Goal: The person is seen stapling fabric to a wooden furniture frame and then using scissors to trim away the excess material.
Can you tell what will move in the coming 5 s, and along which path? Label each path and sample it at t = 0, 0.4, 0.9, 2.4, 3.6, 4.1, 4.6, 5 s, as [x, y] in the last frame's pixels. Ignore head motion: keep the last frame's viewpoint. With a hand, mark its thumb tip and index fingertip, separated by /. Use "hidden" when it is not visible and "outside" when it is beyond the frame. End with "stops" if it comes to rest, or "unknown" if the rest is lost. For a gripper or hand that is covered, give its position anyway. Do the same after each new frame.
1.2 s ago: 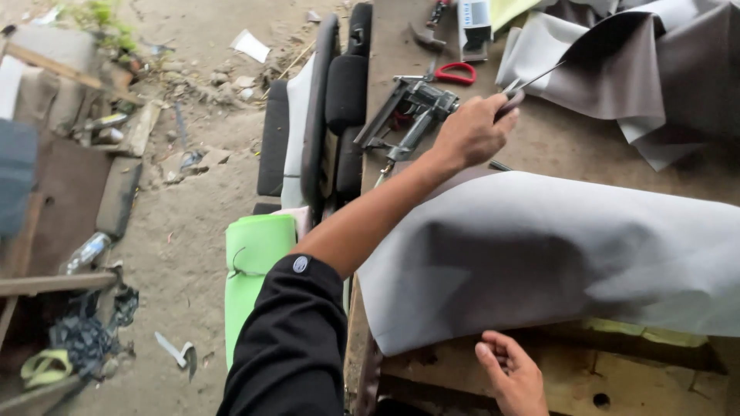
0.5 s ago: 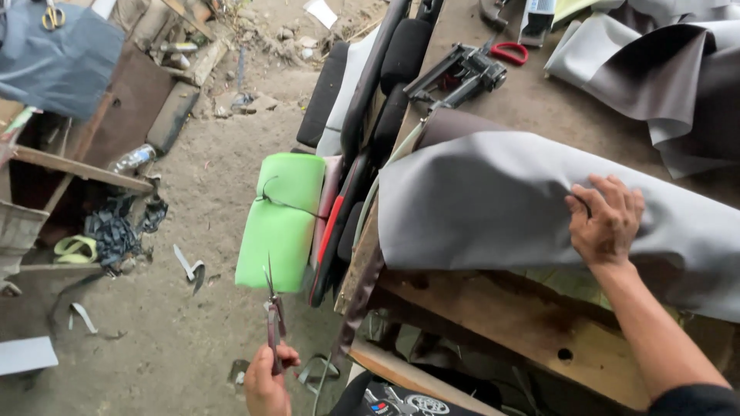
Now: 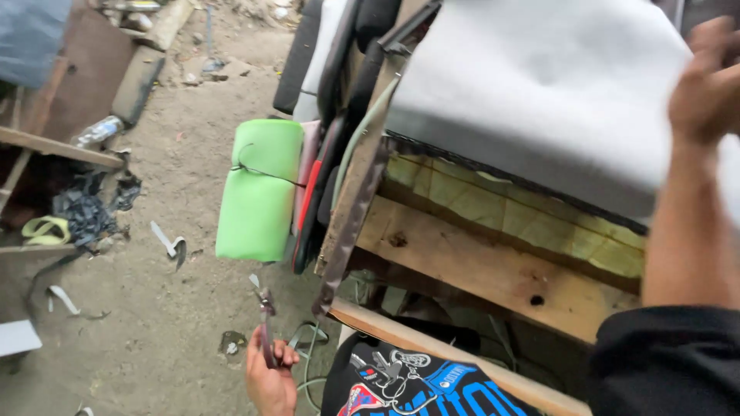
large dark-handled scissors: [267, 314] [367, 273] [371, 236] [344, 151] [355, 153] [358, 152] [376, 152] [394, 155]
grey upholstery fabric sheet: [547, 155] [567, 148] stops
left hand: [271, 348]/[262, 329] [357, 317]/[356, 299] [360, 262]/[354, 209] [308, 158]/[326, 142] [333, 142]/[342, 141] [340, 133]/[342, 138] [357, 129]/[360, 134] [381, 129]/[378, 136]

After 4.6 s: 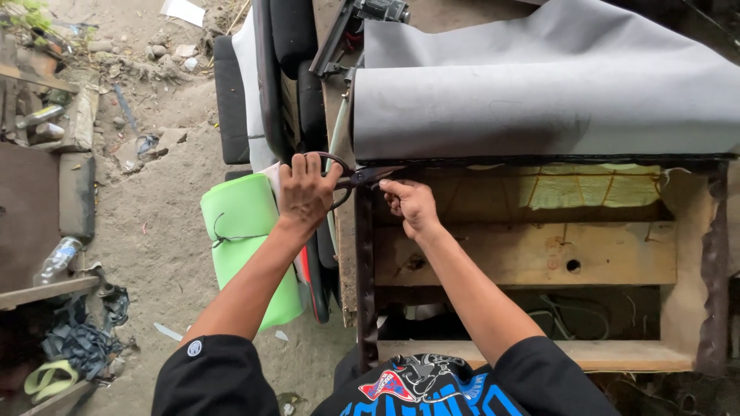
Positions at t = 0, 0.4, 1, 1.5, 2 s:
large dark-handled scissors: [354, 179] [374, 175] [409, 233] [491, 283] [607, 174]
left hand: [324, 164]/[330, 168] [349, 155]/[350, 164] [394, 256]/[394, 230] [481, 300]/[477, 280] [585, 172]/[591, 167]
right hand: [381, 183]/[388, 189] [365, 205]/[374, 211] [512, 295]/[513, 279] [636, 316]/[633, 306] [680, 175]/[700, 160]

